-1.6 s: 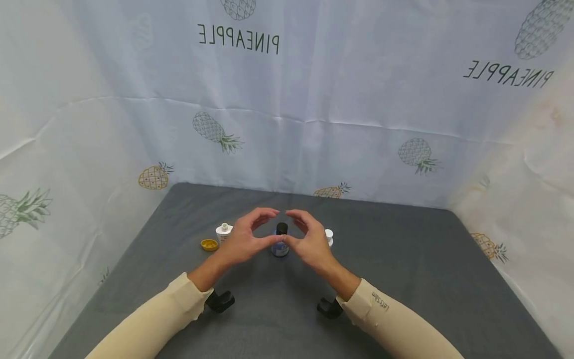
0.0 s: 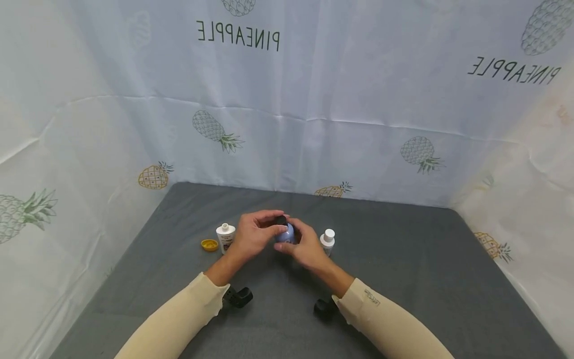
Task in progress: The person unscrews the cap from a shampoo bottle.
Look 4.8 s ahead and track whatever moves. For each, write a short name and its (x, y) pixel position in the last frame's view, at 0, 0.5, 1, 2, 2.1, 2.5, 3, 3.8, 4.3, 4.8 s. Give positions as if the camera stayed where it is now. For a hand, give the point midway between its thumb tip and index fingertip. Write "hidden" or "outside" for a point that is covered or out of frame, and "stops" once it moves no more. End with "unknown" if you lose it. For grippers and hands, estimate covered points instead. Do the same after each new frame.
blue shampoo bottle: (286, 236) (289, 233) (294, 226) (296, 218) (296, 217) (295, 219) (298, 222) (298, 224) stops
black bottle cap: (281, 221) (281, 217) (285, 209) (287, 201) (287, 200) (286, 205) (288, 208) (288, 209) stops
left hand: (286, 222) (286, 217) (290, 209) (293, 200) (293, 199) (290, 200) (293, 209) stops
right hand: (276, 233) (277, 232) (281, 226) (285, 215) (285, 214) (284, 219) (286, 221) (285, 225) stops

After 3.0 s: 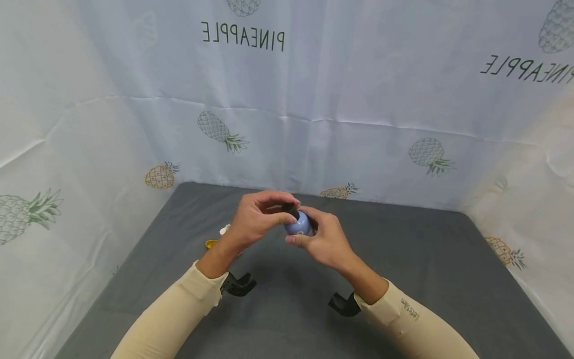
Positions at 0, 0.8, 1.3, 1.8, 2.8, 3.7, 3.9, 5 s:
blue shampoo bottle: (300, 225) (300, 228) (300, 229) (302, 230) (302, 233) stops
black bottle cap: (291, 210) (291, 212) (290, 214) (292, 216) (291, 219) (293, 223) stops
left hand: (296, 212) (295, 214) (294, 214) (294, 216) (295, 222) (298, 224) stops
right hand: (289, 223) (289, 227) (290, 226) (291, 228) (292, 230) (294, 235) stops

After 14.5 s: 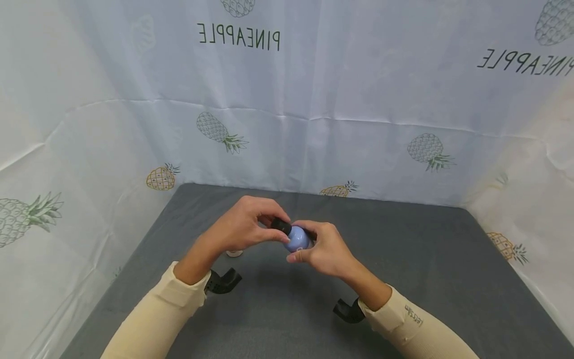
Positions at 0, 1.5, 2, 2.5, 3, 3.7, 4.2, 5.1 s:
left hand: (288, 237) (281, 219) (283, 220) (285, 229) (283, 233) stops

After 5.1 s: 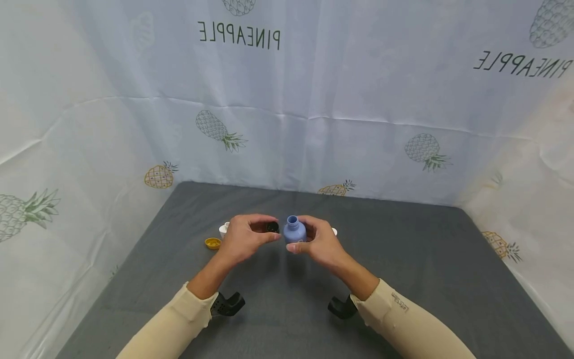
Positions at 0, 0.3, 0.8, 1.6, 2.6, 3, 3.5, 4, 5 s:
blue shampoo bottle: (295, 233) (294, 234) (293, 232) (290, 234) (286, 241) (284, 244) stops
black bottle cap: (272, 228) (271, 230) (271, 233) (272, 237) (269, 246) (267, 247) (266, 246) (267, 245) hidden
left hand: (279, 231) (277, 233) (278, 235) (277, 241) (274, 250) (272, 251) (273, 248) (277, 238) (308, 228)
right hand: (287, 236) (286, 236) (285, 235) (284, 237) (281, 245) (279, 248) (279, 246) (284, 239) (314, 231)

